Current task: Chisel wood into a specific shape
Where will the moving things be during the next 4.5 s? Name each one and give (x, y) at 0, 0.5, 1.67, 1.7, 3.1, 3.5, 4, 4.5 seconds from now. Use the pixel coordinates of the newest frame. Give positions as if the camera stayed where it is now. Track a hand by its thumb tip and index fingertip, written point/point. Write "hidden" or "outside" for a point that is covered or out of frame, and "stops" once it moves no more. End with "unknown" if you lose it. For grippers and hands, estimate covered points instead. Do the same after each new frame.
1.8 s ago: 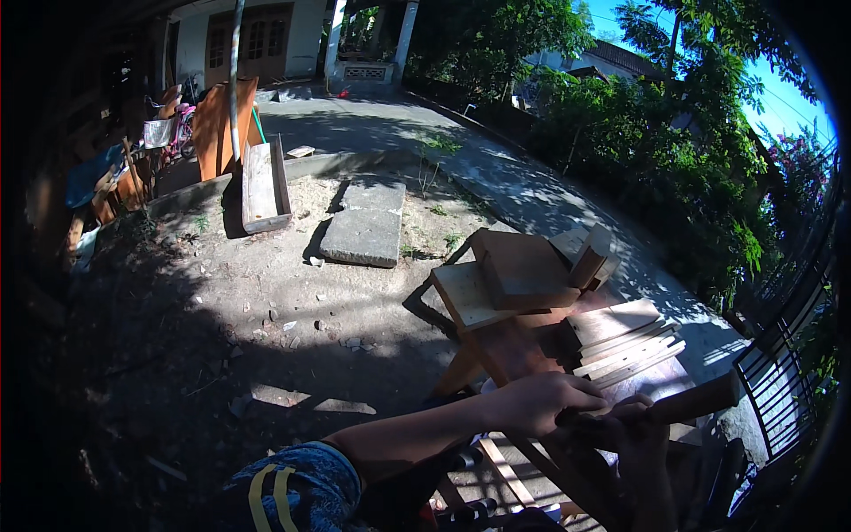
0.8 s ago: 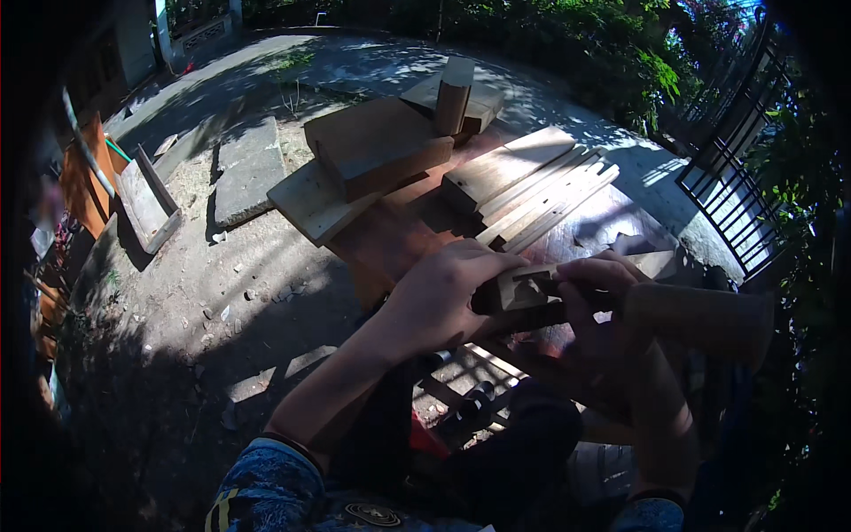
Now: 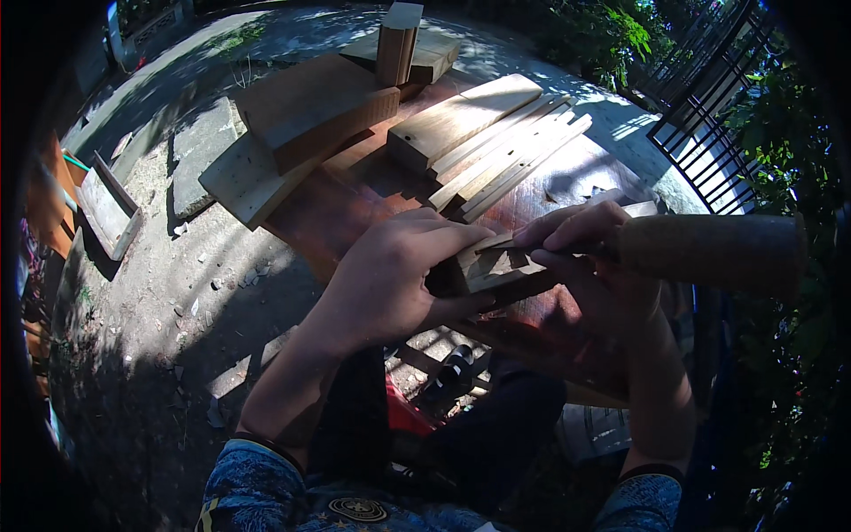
wooden-handled chisel: (620, 247) (606, 187) (507, 130) (507, 132) (514, 130) (515, 140) (524, 147) (588, 164)
curved wooden piece with mortises: (545, 253) (551, 243) (540, 262) (538, 263) (542, 263) (547, 265) (549, 260) (525, 243)
left hand: (489, 301)/(487, 234) (506, 289)/(503, 222) (470, 315)/(484, 240) (468, 315)/(484, 240) (472, 317)/(483, 243) (476, 323)/(483, 253) (474, 305)/(488, 243) (462, 261)/(486, 209)
right hand: (536, 256)/(543, 240) (546, 234)/(558, 205) (498, 213)/(488, 201) (496, 212)/(482, 201) (500, 211)/(494, 200) (506, 222)/(485, 212) (516, 223)/(497, 213) (510, 222)/(505, 203)

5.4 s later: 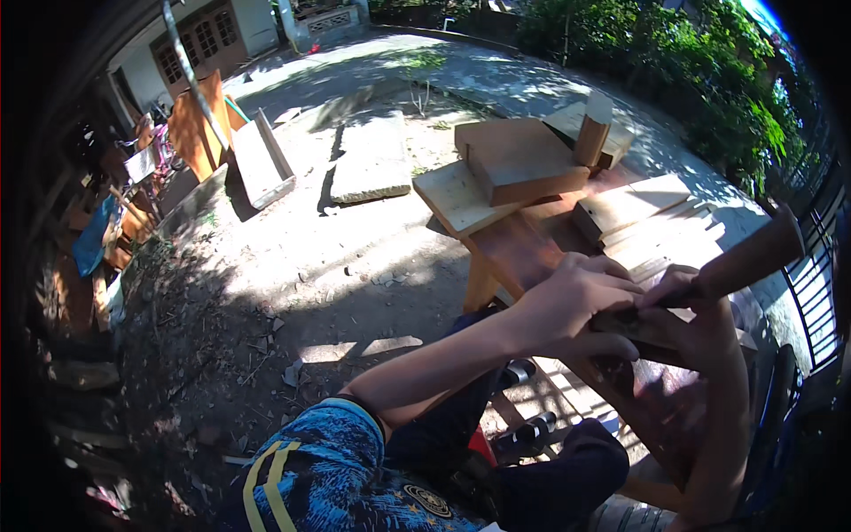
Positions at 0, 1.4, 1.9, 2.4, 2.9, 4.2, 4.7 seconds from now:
wooden-handled chisel: (697, 286) (685, 301) (703, 310) (694, 296) (716, 302) (684, 316) (677, 325)
curved wooden piece with mortises: (652, 332) (639, 321) (642, 316) (651, 323) (647, 314) (660, 319) (653, 324)
left hand: (624, 353)/(635, 310) (592, 315)/(635, 295) (589, 306)/(634, 284) (594, 316)/(631, 289) (597, 310)/(629, 284) (621, 336)/(643, 316) (594, 342)/(636, 308)
right hand: (638, 319)/(642, 303) (624, 321)/(628, 307) (636, 318)/(637, 307) (634, 322)/(637, 310) (640, 317)/(647, 305) (763, 303)/(745, 235) (751, 337)/(752, 320)

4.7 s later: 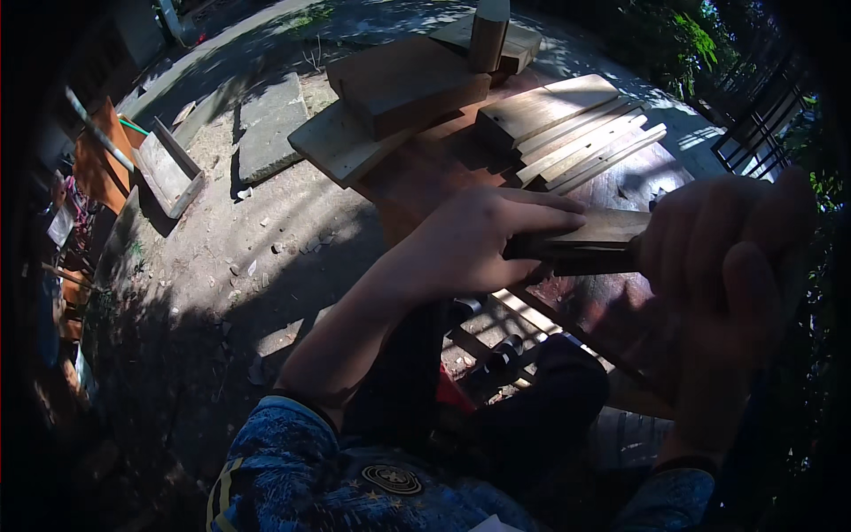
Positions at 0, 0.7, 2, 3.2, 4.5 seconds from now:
wooden-handled chisel: (641, 247) (683, 231) (673, 235) (680, 224) (647, 231)
curved wooden piece with mortises: (601, 237) (611, 236) (617, 227) (614, 224) (611, 232)
left hand: (535, 268)/(576, 221) (520, 267)/(572, 210) (529, 258)/(571, 209) (539, 259)/(573, 204) (526, 260)/(574, 211)
right hand: (750, 261)/(745, 236) (791, 208)/(783, 210) (792, 269)/(781, 248) (797, 239)/(785, 219) (772, 243)/(754, 224)

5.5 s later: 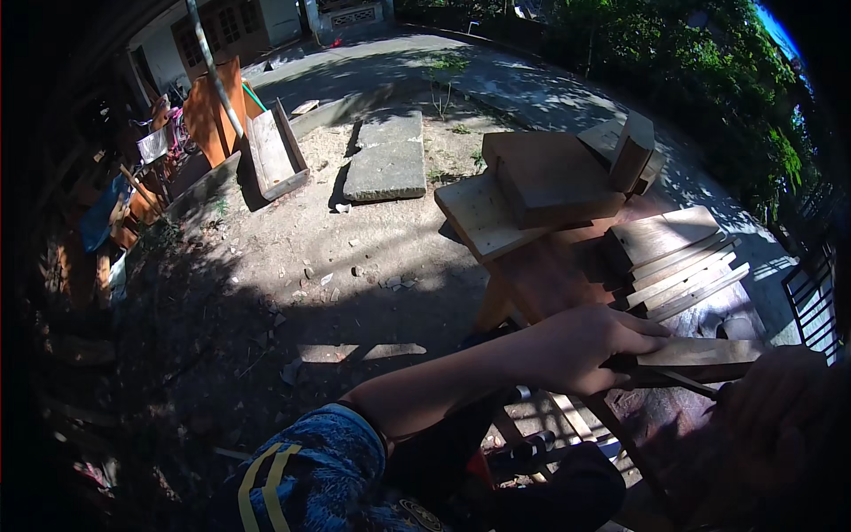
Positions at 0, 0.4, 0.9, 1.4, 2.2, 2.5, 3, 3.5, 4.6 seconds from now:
wooden-handled chisel: (725, 396) (717, 397) (705, 405) (708, 401) (706, 401) (706, 400) (700, 399) (751, 373) hidden
curved wooden piece with mortises: (698, 359) (694, 362) (677, 362) (671, 362) (666, 360) (669, 361) (664, 361) (679, 361) (728, 397)
left hand: (624, 385)/(663, 353) (626, 383)/(659, 352) (625, 382)/(659, 344) (621, 380)/(655, 343) (622, 385)/(654, 348) (624, 382)/(654, 346) (627, 382)/(655, 346) (630, 371)/(651, 328) (694, 464)/(707, 384)

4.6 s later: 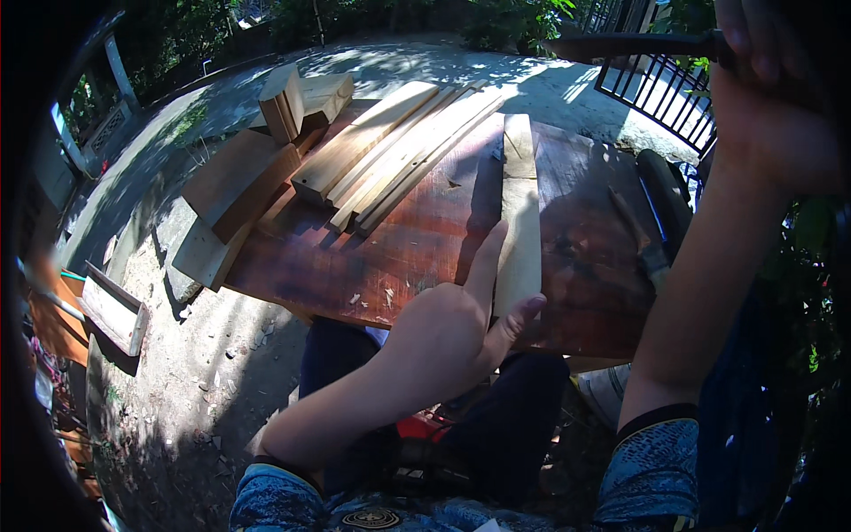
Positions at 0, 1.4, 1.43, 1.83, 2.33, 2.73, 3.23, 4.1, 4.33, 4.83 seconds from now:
wooden-handled chisel: (711, 47) (720, 251) (714, 282) (599, 303) (598, 287) (604, 277) (565, 287) (629, 298) (635, 285) (610, 261)
curved wooden piece with mortises: (520, 219) (431, 268) (427, 271) (409, 269) (398, 266) (397, 265) (395, 262) (399, 273) (512, 271) (511, 267)
left hand: (535, 306)/(487, 225) (443, 297)/(470, 233) (456, 298)/(488, 230) (473, 290)/(505, 235) (478, 279)/(508, 234) (479, 280)/(507, 235) (475, 280)/(500, 236) (472, 283)/(481, 260) (476, 282)/(486, 258) (479, 278)/(488, 250)
right hand: (693, 22)/(696, 40) (799, 262)/(790, 258) (803, 317)/(795, 302) (685, 356)/(697, 332) (692, 309)/(700, 309) (697, 263)/(698, 283) (643, 298)/(663, 302) (700, 356)/(710, 343) (700, 296)/(704, 299) (698, 246)/(702, 259)

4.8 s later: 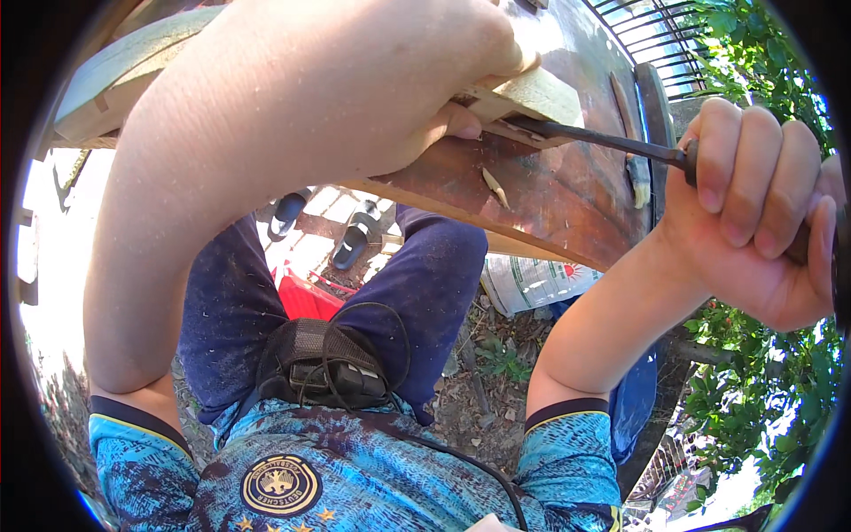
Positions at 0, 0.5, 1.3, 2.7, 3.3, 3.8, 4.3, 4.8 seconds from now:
wooden-handled chisel: (689, 161) (628, 310) (687, 204) (714, 159) (686, 106) (715, 139) (689, 47) (673, 39)
curved wooden piece with mortises: (512, 98) (324, 80) (356, 82) (324, 46) (333, 63) (330, 47) (348, 47) (363, 42)
left hand: (455, 100)/(477, 63) (428, 111)/(495, 63) (449, 106)/(508, 51) (449, 85)/(464, 30) (429, 100)/(485, 45) (453, 88)/(466, 31) (459, 91)/(461, 24) (446, 93)/(478, 31)
right hand: (822, 236)/(808, 245) (638, 491)/(671, 432) (771, 328)/(766, 304) (811, 293)/(805, 277) unknown

